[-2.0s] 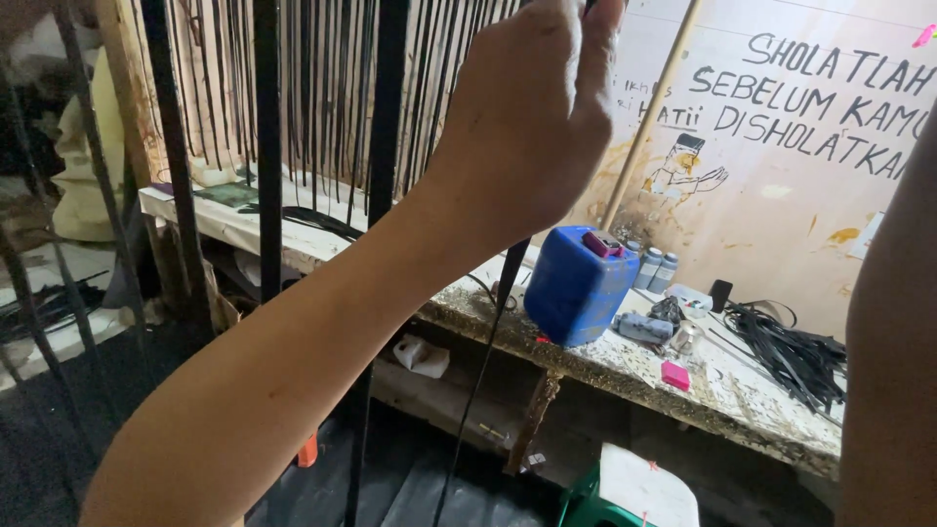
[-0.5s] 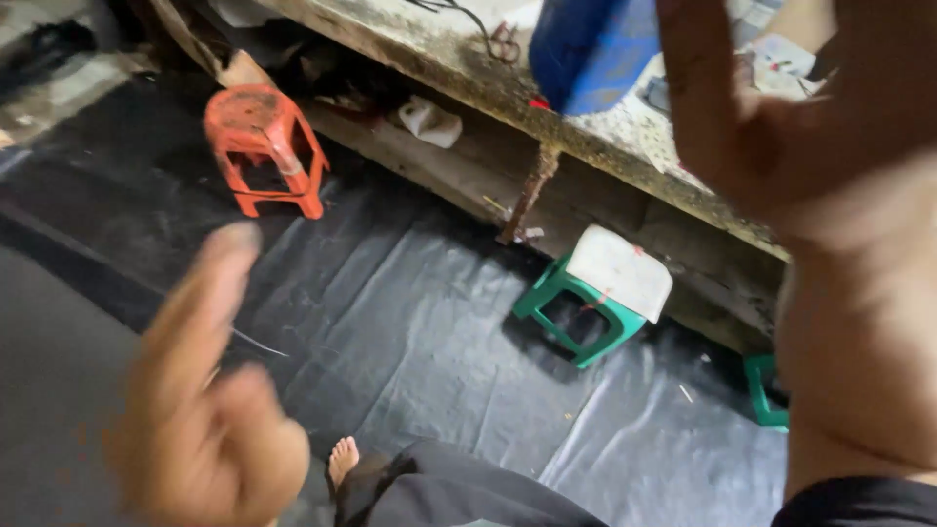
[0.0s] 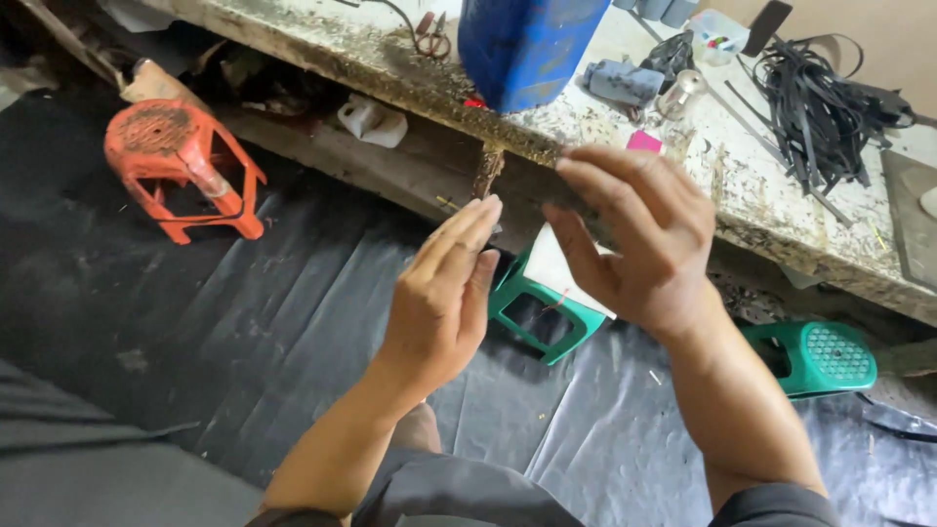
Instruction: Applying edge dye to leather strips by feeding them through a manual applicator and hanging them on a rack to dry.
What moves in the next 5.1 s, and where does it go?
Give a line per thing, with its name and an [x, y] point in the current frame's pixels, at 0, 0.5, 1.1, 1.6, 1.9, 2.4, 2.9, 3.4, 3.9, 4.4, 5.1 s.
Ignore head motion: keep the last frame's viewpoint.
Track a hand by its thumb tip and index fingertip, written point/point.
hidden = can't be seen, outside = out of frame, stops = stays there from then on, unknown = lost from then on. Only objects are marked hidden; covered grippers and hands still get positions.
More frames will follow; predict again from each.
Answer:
black leather strip: [389, 6] [389, 6] [389, 6] [389, 6] [389, 6] outside outside outside outside outside outside
left hand: [486, 254]/[496, 207] [464, 55]/[471, 45] outside outside outside outside outside outside outside outside outside
right hand: [548, 197]/[561, 168] [480, 47]/[481, 29] outside outside outside [408, 31]/[418, 29] outside outside outside outside outside

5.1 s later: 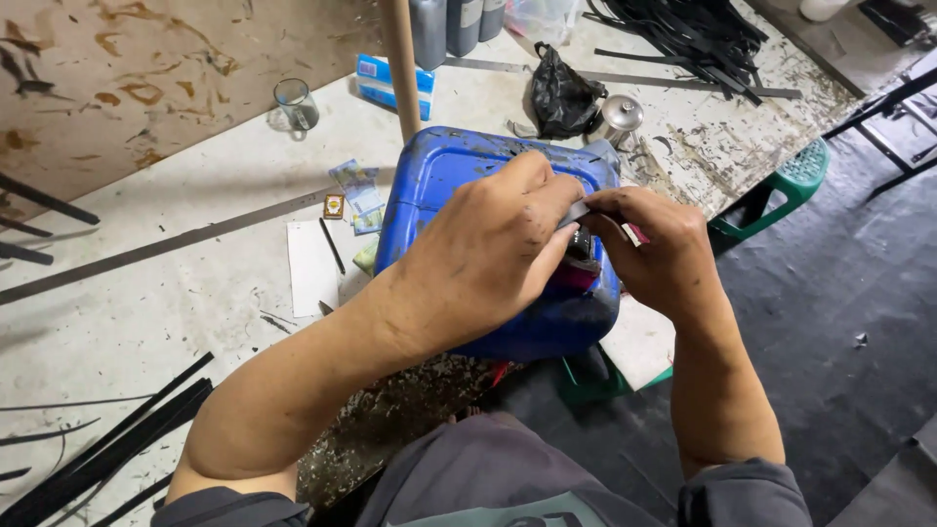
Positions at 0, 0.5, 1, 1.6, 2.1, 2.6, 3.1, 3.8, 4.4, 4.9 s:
black leather strip: [574, 214] [605, 207] [599, 211] [592, 216] [529, 214] [510, 217] [506, 216] [425, 232] [551, 224] [543, 219]
left hand: [572, 233]/[564, 215] [603, 225]/[592, 212] [606, 218]/[600, 214] [581, 228]/[577, 222] [530, 219]/[523, 212] [502, 215]/[501, 205] [508, 222]/[508, 206] [363, 215]/[380, 222] [540, 217]/[535, 213] [534, 207]/[541, 202]
right hand: [588, 214]/[587, 208] [612, 206]/[604, 207] [609, 206]/[597, 207] [603, 209]/[593, 206] [588, 209]/[578, 205] [577, 209]/[567, 207] [589, 215]/[582, 207] [582, 226]/[580, 229] [575, 217]/[577, 216] [571, 210]/[570, 211]

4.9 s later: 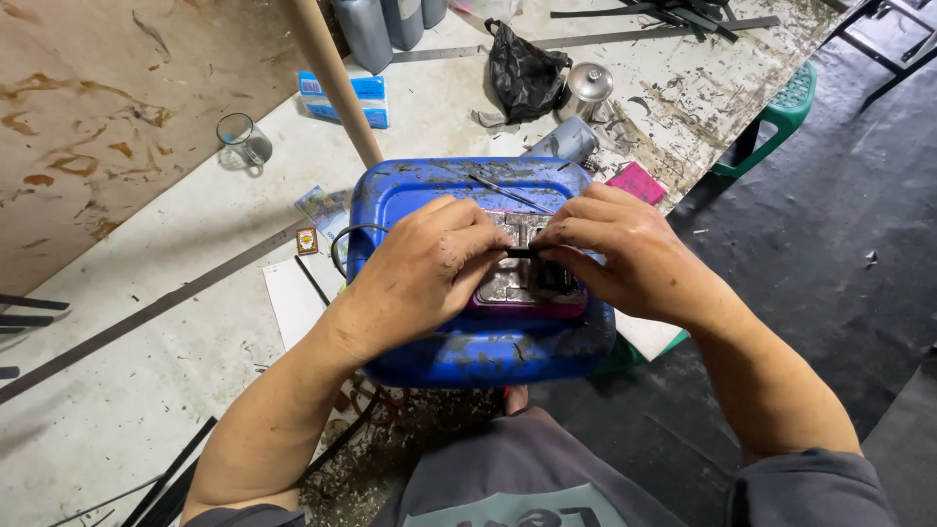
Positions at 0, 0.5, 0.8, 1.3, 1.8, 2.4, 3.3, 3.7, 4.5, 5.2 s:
black leather strip: [517, 253] [516, 252] [518, 253] [548, 255] [557, 255] [558, 256] [562, 257] [567, 257] [559, 254] [554, 256]
left hand: [501, 254]/[509, 247] [500, 254]/[504, 248] [504, 257]/[506, 250] [534, 259]/[528, 260] [543, 261]/[532, 262] stops
right hand: [543, 249]/[543, 248] [540, 249]/[537, 246] [541, 255]/[540, 249] [567, 259]/[575, 255] [569, 257]/[582, 254] [570, 253]/[584, 255] [592, 256]/[600, 257] [599, 260]/[610, 262] [577, 260]/[580, 253] [568, 260]/[576, 258]

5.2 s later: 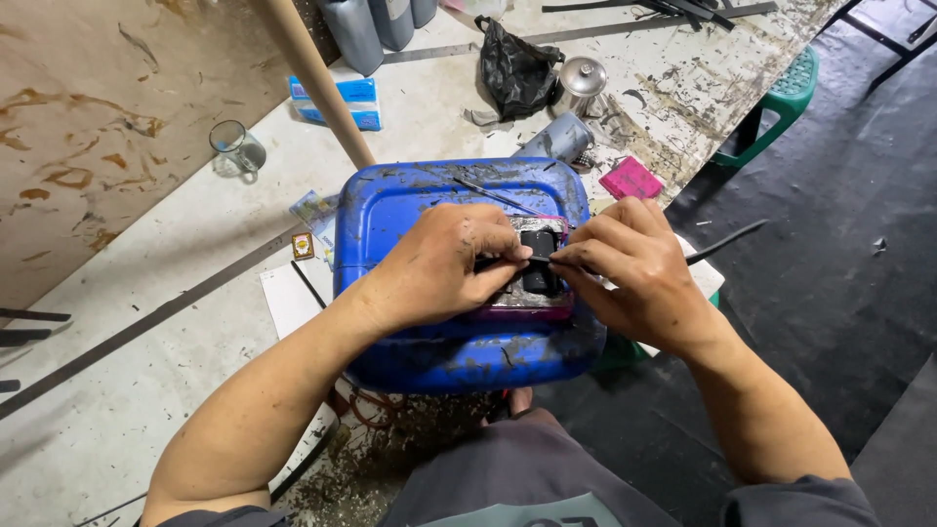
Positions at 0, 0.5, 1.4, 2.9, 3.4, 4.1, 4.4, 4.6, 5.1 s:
black leather strip: [539, 259] [539, 256] [557, 261] [537, 256] [545, 258] [547, 257] [556, 261] stops
right hand: [553, 263]/[561, 261] [554, 255]/[558, 255] [599, 263]/[608, 269] [547, 257]/[555, 259] [561, 261]/[566, 263] [572, 262]/[578, 261] [591, 268]/[602, 271] [586, 271]/[595, 272] [588, 271]/[600, 279]

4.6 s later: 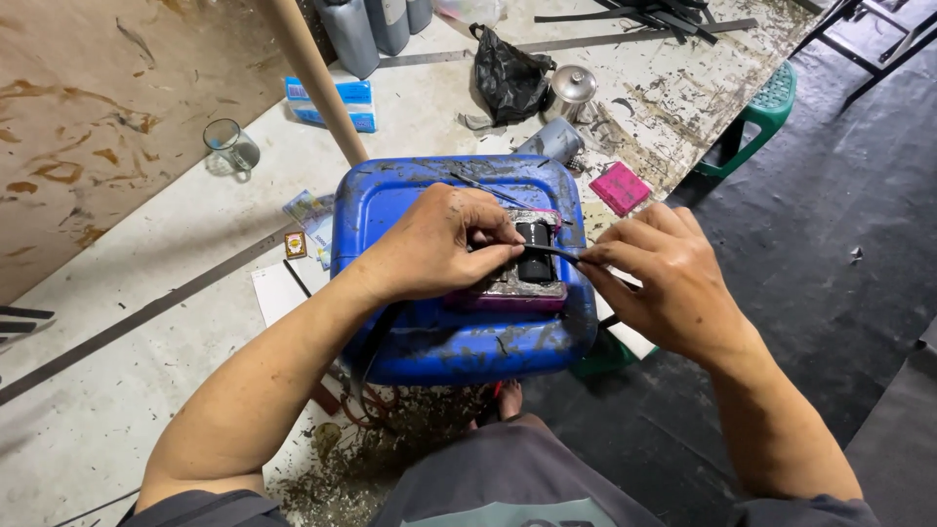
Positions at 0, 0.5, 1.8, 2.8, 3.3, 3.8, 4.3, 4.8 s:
right hand: [578, 263]/[587, 264] [580, 262]/[592, 270] [554, 251]/[560, 256] [588, 258]/[600, 265] [587, 256]/[596, 260] [567, 248]/[577, 254] [548, 247]/[556, 249] [550, 247]/[558, 249]

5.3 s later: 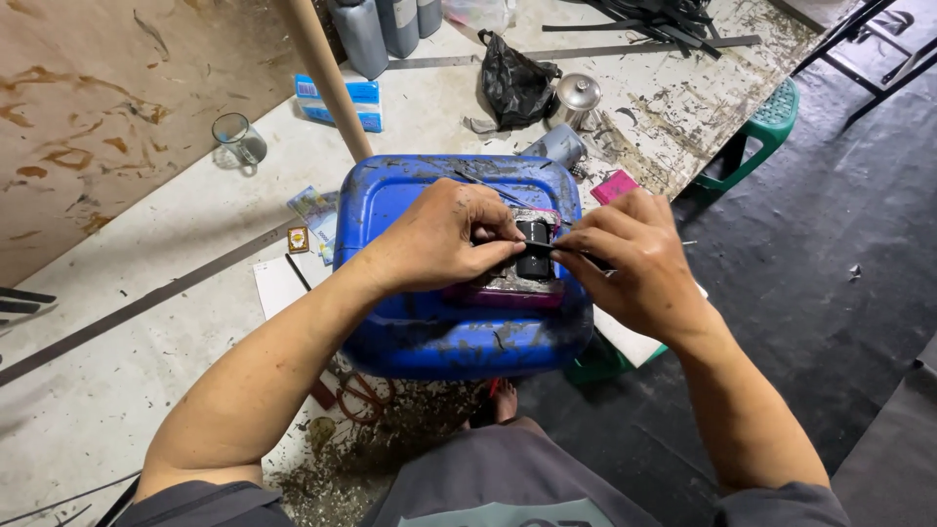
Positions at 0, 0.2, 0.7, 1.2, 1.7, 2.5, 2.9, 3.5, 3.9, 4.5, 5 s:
black leather strip: [539, 246] [536, 244] [533, 243] [558, 252] [585, 257] [615, 252] [620, 243] [621, 248] [642, 254] [629, 319] [604, 473]
left hand: [515, 246]/[522, 248] [516, 247]/[522, 246] [515, 247]/[518, 249] [520, 248]/[512, 252] [541, 230]/[544, 243] [555, 224]/[574, 233] [574, 230]/[574, 236] [563, 233]/[565, 242] [583, 242]/[587, 248] [655, 322]/[629, 343] [639, 512]/outside
right hand: [556, 248]/[565, 250] [552, 247]/[562, 251] [546, 244]/[554, 247] [586, 254]/[593, 256] [607, 254]/[622, 257] [642, 251]/[665, 264] [651, 245]/[672, 261] [646, 249]/[670, 275] [667, 264]/[692, 291] [658, 340]/[672, 345] [670, 452]/[672, 449]

